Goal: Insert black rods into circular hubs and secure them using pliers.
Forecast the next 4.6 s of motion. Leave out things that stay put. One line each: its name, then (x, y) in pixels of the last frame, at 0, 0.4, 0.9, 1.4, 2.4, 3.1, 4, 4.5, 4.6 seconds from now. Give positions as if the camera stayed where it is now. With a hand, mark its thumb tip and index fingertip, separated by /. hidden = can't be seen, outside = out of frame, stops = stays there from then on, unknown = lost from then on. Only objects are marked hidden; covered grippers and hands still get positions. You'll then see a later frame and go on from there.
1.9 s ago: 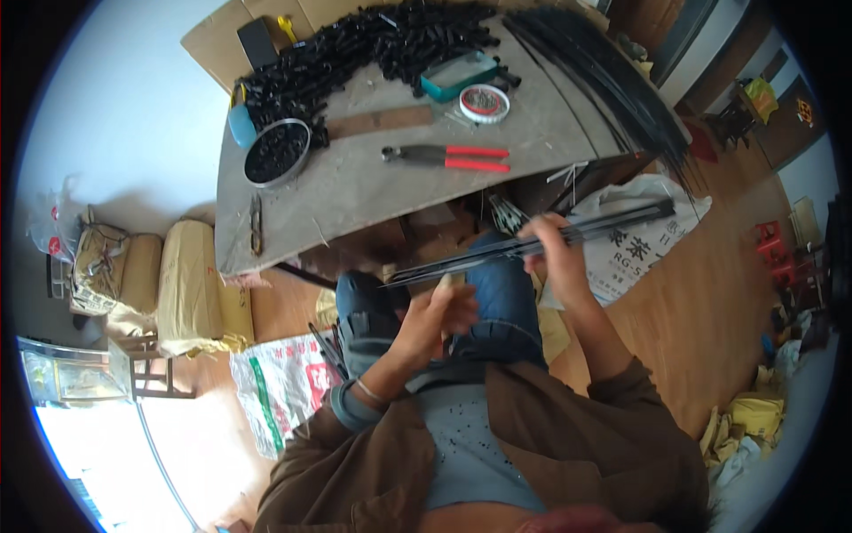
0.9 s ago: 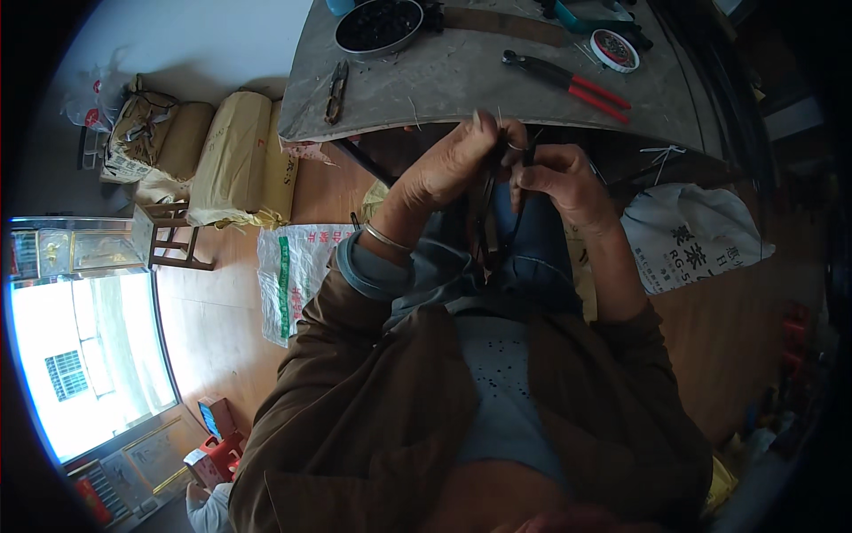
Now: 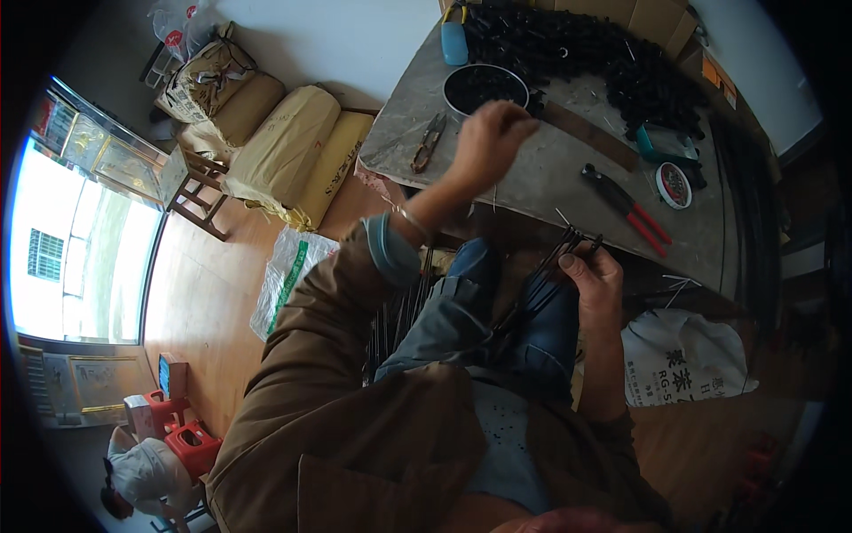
bundle of black rods threaded on wire: (539, 286) (537, 276) (520, 284) (529, 293) (530, 295) (537, 300) (549, 306) (554, 317) (555, 319)
small black circular hub: hidden hidden (556, 192) (546, 210) (553, 222) (566, 228) (581, 238) (586, 255) (586, 260)
left hand: (530, 126)/(523, 122) (487, 90)/(476, 85) (546, 192)/(547, 187) (536, 198)/(558, 202) (546, 206)/(558, 213) (564, 217)/(563, 220) (577, 244)/(584, 230) (581, 249)/(594, 245) (586, 248)/(601, 249)
right hand: (564, 256)/(564, 253) (560, 242)/(558, 242) (547, 245)/(538, 239) (544, 253)/(535, 254) (544, 250)/(537, 247) (549, 248)/(549, 254) (566, 251)/(561, 257) (568, 265)/(564, 269) (570, 267)/(565, 271)

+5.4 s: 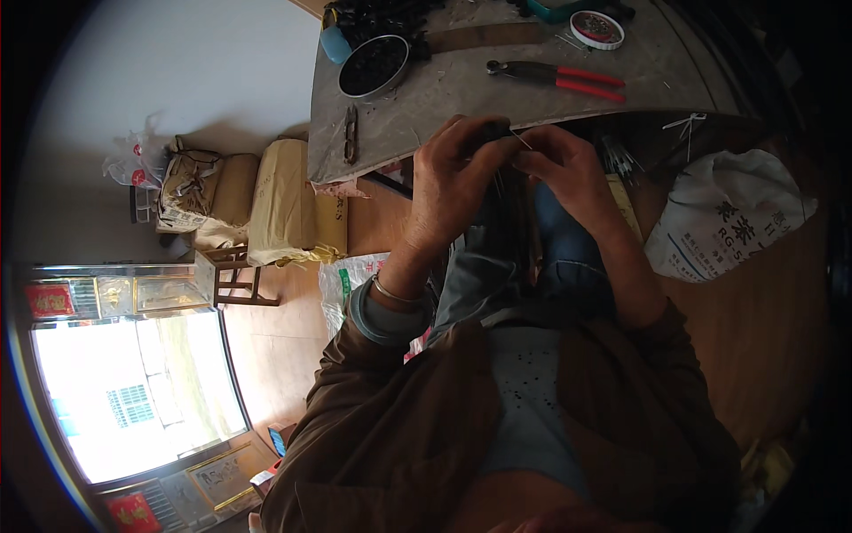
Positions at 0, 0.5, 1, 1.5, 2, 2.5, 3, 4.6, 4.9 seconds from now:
bundle of black rods threaded on wire: (519, 213) (515, 217) (508, 215) (499, 212) (485, 213) (471, 227) (478, 233) (490, 241) (481, 242)
small black circular hub: (495, 131) (489, 137) (472, 137) (473, 145) (464, 156) (467, 154) (475, 157) (486, 164) (480, 170)
red-handled pliers: (555, 76) (555, 76) (555, 76) (555, 76) (545, 74) (578, 71) (570, 157) (575, 208) (572, 190)
left hand: (500, 145)/(497, 126) (505, 156)/(499, 139) (499, 141)/(512, 143) (433, 124)/(490, 155) (428, 128)/(482, 162) (425, 124)/(484, 154) (436, 124)/(494, 149) (449, 128)/(501, 163) (443, 133)/(500, 166)
right hand: (516, 154)/(516, 154) (513, 169)/(514, 175) (517, 170)/(525, 169) (496, 129)/(496, 149) (552, 73)/(562, 81) (568, 98)/(583, 91) (590, 157)/(584, 139) (577, 208)/(576, 200) (580, 228)/(580, 217)

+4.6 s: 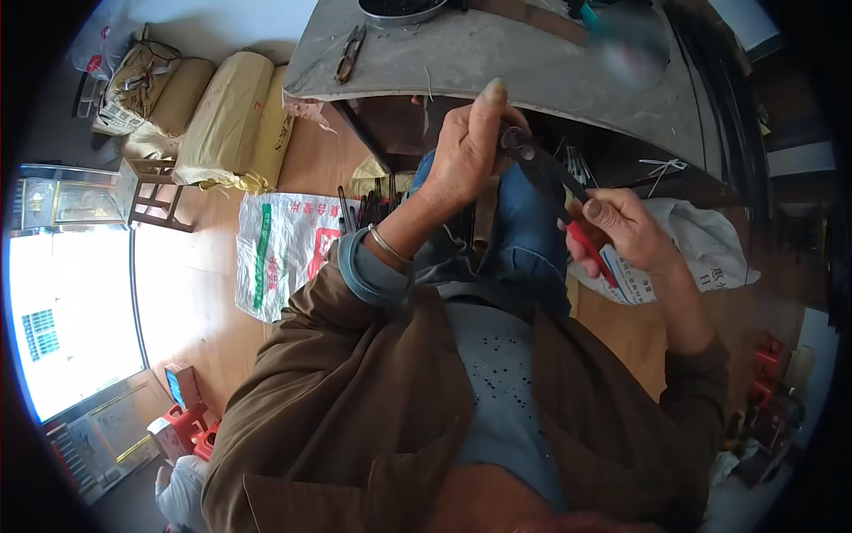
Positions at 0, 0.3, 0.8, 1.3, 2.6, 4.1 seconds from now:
bundle of black rods threaded on wire: (485, 213) (477, 212) (476, 209) (479, 212) (477, 189) (462, 207)
small black circular hub: (507, 135) (501, 138) (501, 142) (502, 147) (476, 132) hidden
red-handled pliers: (568, 207) (567, 189) (559, 215) (549, 225) (653, 47) (536, 102)
left hand: (489, 84)/(518, 139) (485, 86)/(516, 141) (489, 86)/(518, 145) (494, 90)/(512, 158) (461, 86)/(499, 137) (456, 87)/(499, 113)
right hand: (578, 207)/(575, 199) (570, 227)/(570, 216) (558, 215)/(546, 241) (539, 217)/(546, 265) (638, 52)/(639, 56) (494, 84)/(498, 90)

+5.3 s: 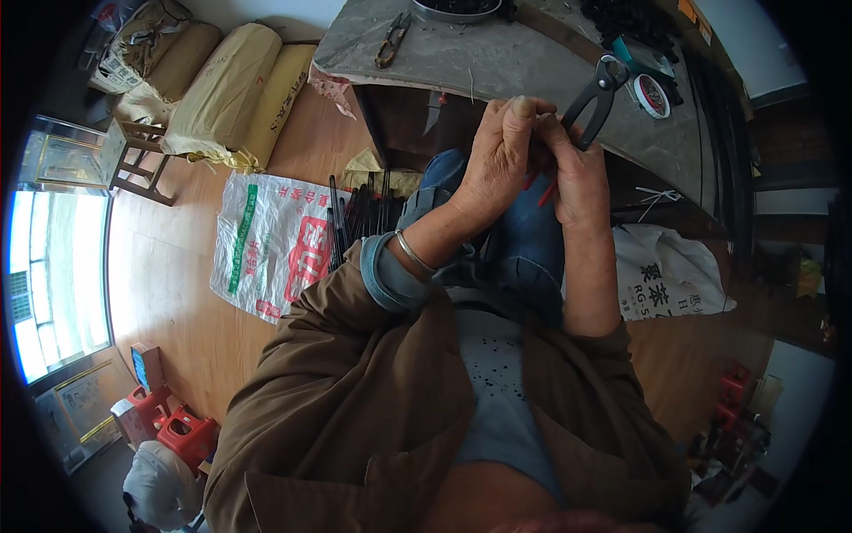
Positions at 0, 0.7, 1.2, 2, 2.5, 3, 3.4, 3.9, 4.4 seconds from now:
red-handled pliers: (572, 140) (572, 141) (544, 171) (592, 241) (605, 247) (607, 247) (581, 249) (570, 258) (574, 260)
left hand: (521, 100)/(548, 122) (524, 101)/(549, 122) (502, 91)/(533, 120) (547, 99)/(554, 169) (552, 104)/(556, 177) (555, 107)/(558, 174) (543, 107)/(552, 172) (538, 110)/(547, 176) (535, 114)/(543, 181)
right hand: (545, 114)/(534, 128) (543, 114)/(533, 130) (521, 148)/(528, 128) (581, 238)/(556, 245) (598, 241)/(566, 245) (599, 240)/(571, 248) (557, 249)/(548, 253) (557, 252)/(533, 263) (566, 250)/(536, 259)

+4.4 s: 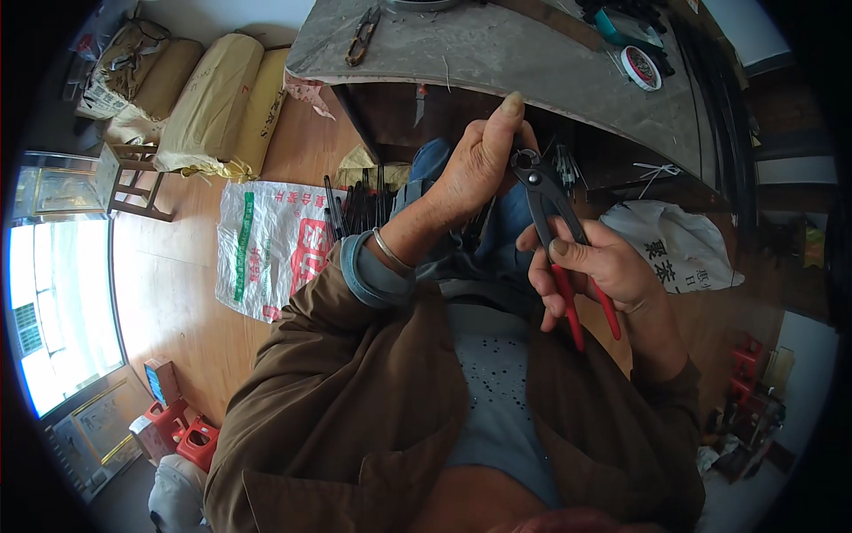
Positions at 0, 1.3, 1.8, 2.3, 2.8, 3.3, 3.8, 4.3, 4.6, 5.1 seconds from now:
bundle of black rods threaded on wire: (477, 220) (485, 216) (487, 185) (304, 223) hidden hidden hidden hidden hidden hidden
red-handled pliers: (566, 247) (600, 228) (573, 154) (611, 86) (621, 95) stops
bunch of long thin black rods: hidden hidden hidden hidden (727, 129) (742, 121) (783, 107) (666, 61) (618, 6) outside
left hand: (512, 95)/(528, 165) (518, 90)/(533, 156) (498, 66)/(522, 87) (296, 118)/(304, 120) (351, 182)/(325, 175) (365, 167)/(360, 175) (596, 122)/(597, 124) (711, 73)/(691, 69) outside unknown
right hand: (556, 237)/(527, 247) (577, 225)/(567, 230) (552, 159)/(557, 151) (597, 84)/(616, 76) (721, 132)/(737, 136) (745, 114)/(751, 124) unknown

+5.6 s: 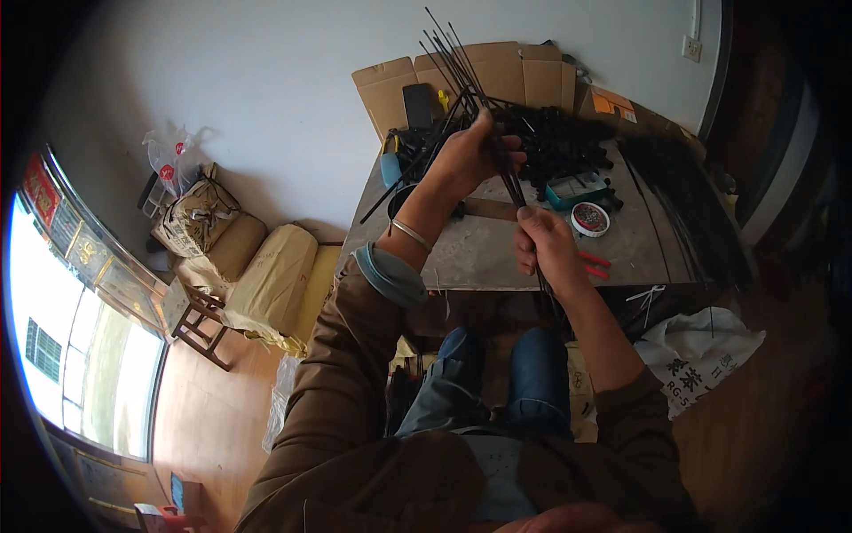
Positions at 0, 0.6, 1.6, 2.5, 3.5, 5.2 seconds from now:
bunch of long thin black rods: (503, 167) (519, 178) (516, 171) (529, 178) (491, 223) (515, 236)
left hand: (474, 107)/(508, 127) (504, 123)/(524, 134) (522, 141)/(523, 142) (532, 144)/(541, 145) (502, 221)/(523, 224) (535, 221)/(541, 199)
right hand: (518, 214)/(511, 227) (527, 252)/(524, 241) (592, 215)/(583, 217) (561, 249)/(551, 259) (501, 229)/(495, 222) (520, 242)/(515, 238)

